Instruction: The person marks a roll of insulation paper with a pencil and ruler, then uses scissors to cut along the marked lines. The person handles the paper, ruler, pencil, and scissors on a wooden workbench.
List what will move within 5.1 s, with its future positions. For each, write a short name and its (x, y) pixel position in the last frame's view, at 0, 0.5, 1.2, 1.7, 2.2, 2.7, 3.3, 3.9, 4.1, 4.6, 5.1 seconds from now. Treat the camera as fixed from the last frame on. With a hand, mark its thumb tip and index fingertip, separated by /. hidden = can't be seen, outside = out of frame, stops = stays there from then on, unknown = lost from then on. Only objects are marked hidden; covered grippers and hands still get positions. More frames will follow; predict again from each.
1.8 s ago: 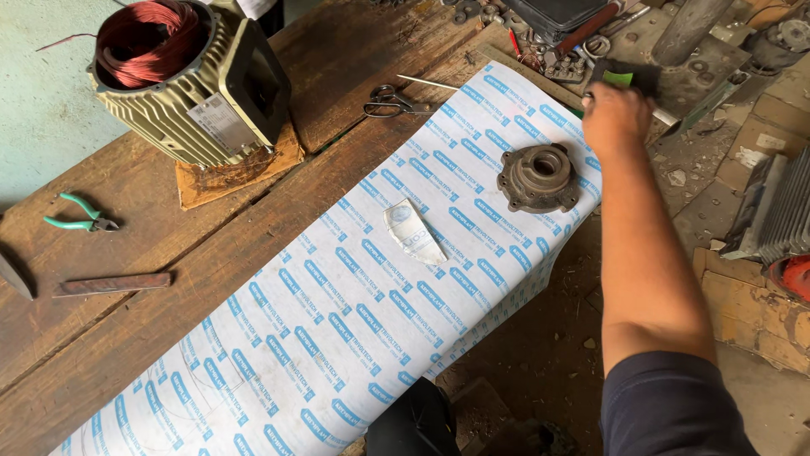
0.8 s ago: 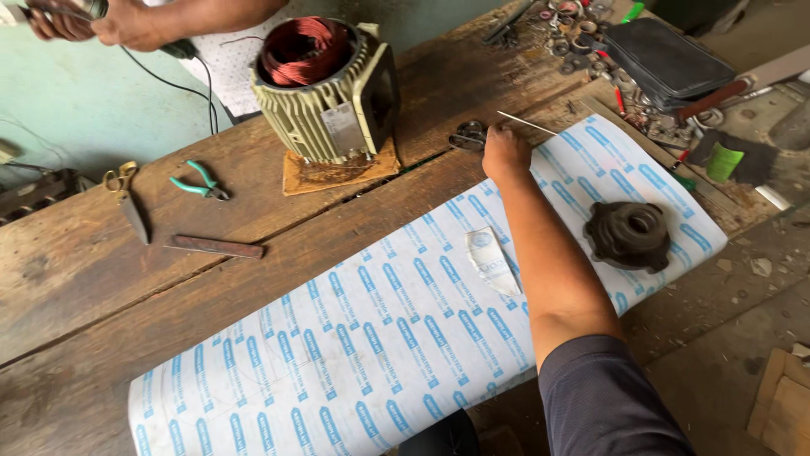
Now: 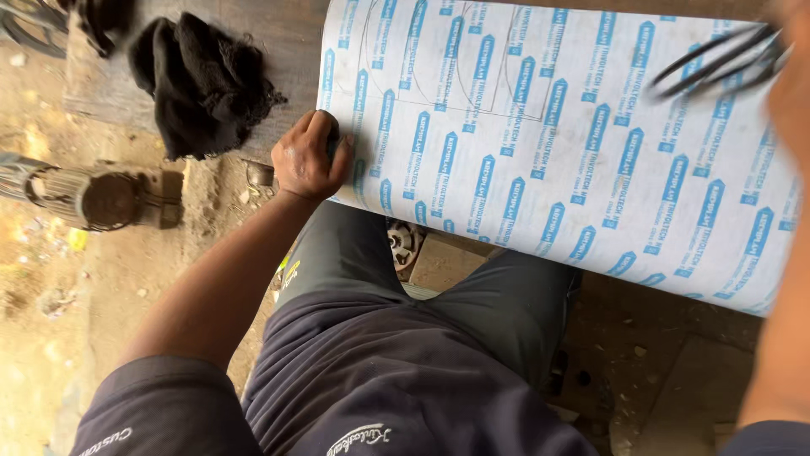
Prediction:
black-handled scissors: (747, 57) (523, 155) (516, 143) (536, 147) (516, 151) (502, 159) (362, 126) (375, 137) (340, 123) (271, 58) (258, 95)
left hand: (344, 139)/(330, 135) (343, 138)/(327, 138) (128, 90)/(62, 84) (126, 81)/(81, 108) (116, 87)/(66, 99) (116, 84)/(66, 96) outside (309, 16)/outside (298, 43)/(317, 37) (293, 58)/(291, 62) (278, 76)/(281, 87)
right hand: (752, 49)/(752, 44) (498, 169)/(482, 149) (507, 160)/(492, 137) (505, 164)/(513, 148) (483, 167)/(493, 150) (476, 176)/(473, 156) (345, 132)/(347, 111) (347, 151)/(348, 119) (309, 147)/(308, 115) (214, 74)/(225, 71) (214, 122)/(250, 124)

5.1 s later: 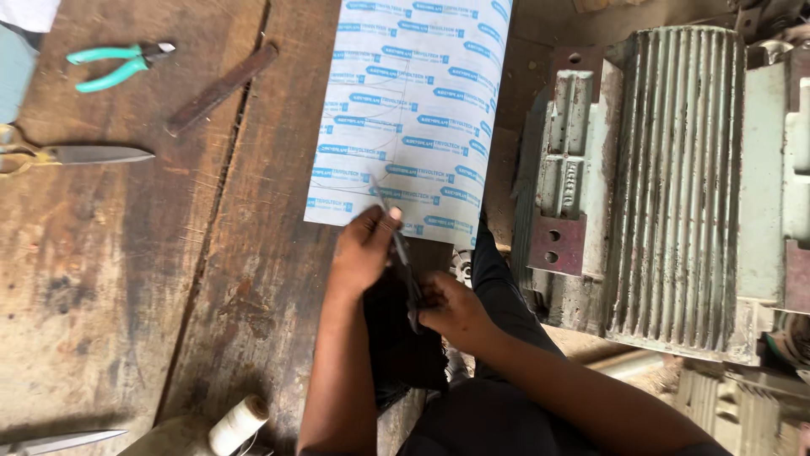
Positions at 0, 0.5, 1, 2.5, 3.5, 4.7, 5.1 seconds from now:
black-handled scissors: (399, 250) (457, 311) (446, 339) (421, 287) (422, 286) (422, 275) (422, 275)
left hand: (391, 212)/(392, 229) (380, 241)/(358, 191) (391, 243)/(387, 207) (395, 244)/(381, 207) (394, 243)/(381, 206) (396, 235)/(384, 202) (397, 232)/(384, 199)
right hand: (416, 312)/(414, 283) (473, 328)/(459, 347) (459, 362)/(446, 381) (414, 315)/(409, 325) (417, 313)/(411, 322) (419, 297)/(414, 310) (417, 296)/(415, 309)

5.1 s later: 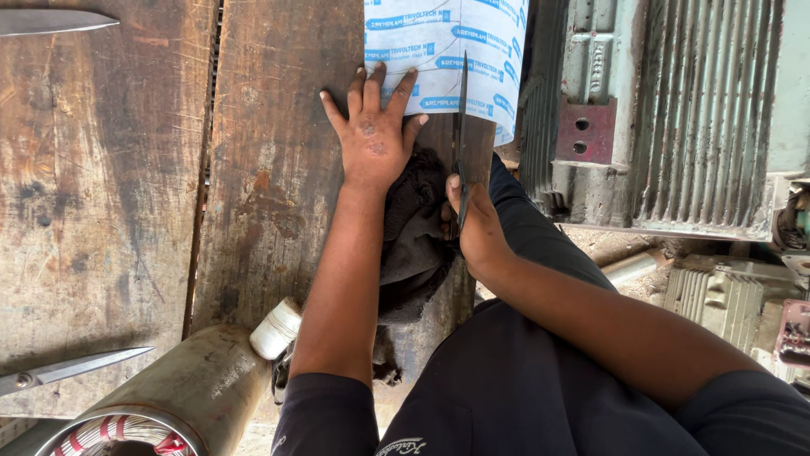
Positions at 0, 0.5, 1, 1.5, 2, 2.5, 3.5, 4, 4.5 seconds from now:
black-handled scissors: (459, 157) (460, 157) (459, 159) (457, 163) (457, 146) (460, 130) (459, 124) (460, 95) (459, 97)
left hand: (424, 114)/(410, 71) (425, 115)/(410, 71) (423, 115)/(408, 71) (421, 115)/(406, 74) (417, 114)/(408, 76) (413, 107)/(412, 77) (407, 103)/(411, 79) stops
right hand: (457, 178)/(450, 199) (457, 182)/(454, 201) (452, 186)/(451, 202) (446, 191)/(450, 206) (450, 167)/(452, 187) (453, 151)/(459, 174) (450, 140)/(456, 162) (451, 100)/(450, 114) (449, 108)/(448, 126)

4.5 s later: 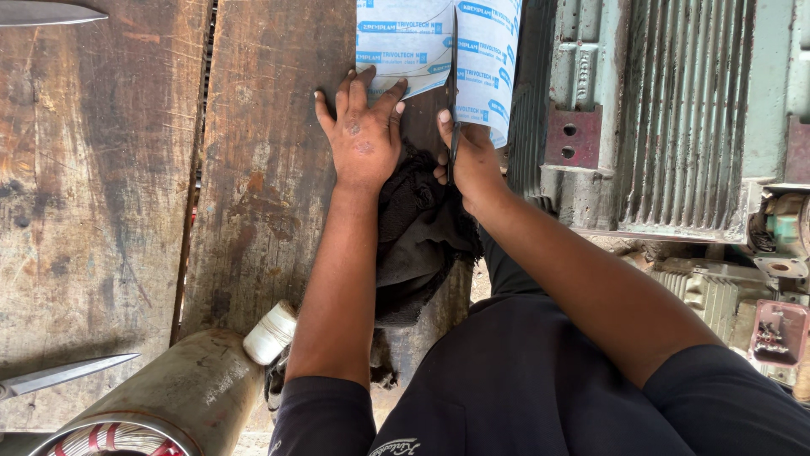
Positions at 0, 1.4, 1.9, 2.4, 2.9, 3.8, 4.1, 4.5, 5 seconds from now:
black-handled scissors: (453, 101) (452, 70) (450, 77) (448, 81) (451, 39) (449, 45) (449, 50) (451, 23) (449, 24)
white and blue insulation paper roll: (435, 51) (437, 32) (436, 38) (434, 37) (434, 16) (433, 23) (432, 27) (434, 2) (431, 12)
left hand: (398, 107)/(403, 86) (394, 105)/(398, 84) (393, 106)/(397, 85) (391, 107)/(394, 86) (389, 102)/(392, 85) (379, 97)/(378, 86) stops
right hand: (444, 112)/(442, 130) (445, 79)/(443, 116) (438, 87)/(446, 123) (435, 92)/(443, 125) (439, 47)/(437, 89) (435, 60)/(444, 97) (429, 66)/(443, 99) (437, 31)/(438, 73) (435, 29)/(440, 72)

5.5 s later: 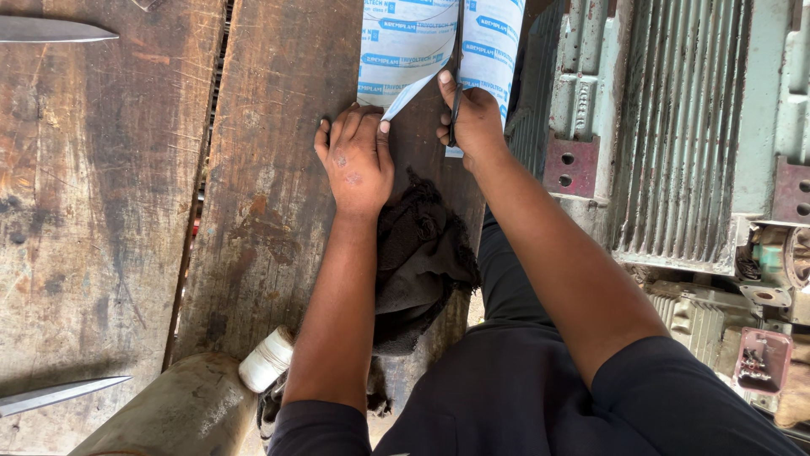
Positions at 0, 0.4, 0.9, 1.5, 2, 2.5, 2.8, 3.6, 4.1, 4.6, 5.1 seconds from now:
black-handled scissors: (457, 61) (454, 66) (454, 48) (455, 53) (457, 35) (456, 41) (456, 42) (456, 36) stops
white and blue insulation paper roll: (439, 51) (438, 51) (438, 38) (438, 44) (440, 32) (440, 38) (440, 39) (440, 32) stops
right hand: (443, 71)/(446, 106) (435, 79)/(446, 111) (434, 74)/(439, 88) (434, 77)/(442, 92) (437, 59)/(444, 77) (436, 63)/(443, 79) (437, 64)/(446, 80) (436, 58)/(444, 76) stops

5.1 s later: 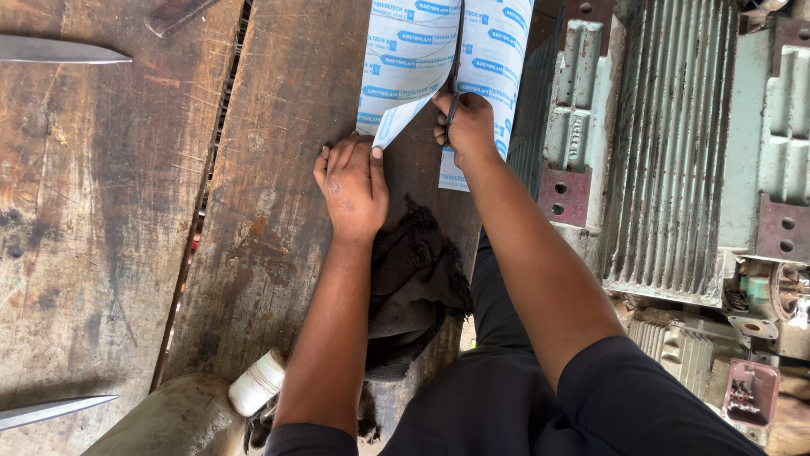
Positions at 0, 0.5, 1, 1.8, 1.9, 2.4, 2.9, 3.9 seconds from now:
black-handled scissors: (456, 70) (448, 79) (490, 122) (508, 67) (512, 64) (518, 42) (533, 3) (527, 0)
white and blue insulation paper roll: (440, 63) (434, 58) (436, 45) outside outside outside outside outside
left hand: (373, 151)/(373, 142) (367, 151)/(365, 144) (372, 158)/(363, 144) (364, 160)/(322, 143) (361, 162)/(316, 147) (379, 173)/(323, 158) (459, 70)/(433, 106) (443, 6)/(444, 23)
right hand: (434, 91)/(440, 105) (427, 98)/(434, 110) (496, 151)/(499, 158) (542, 83)/(540, 87) (548, 74)/(547, 82) (548, 48)/(544, 58) outside/(569, 12) outside/(561, 10)

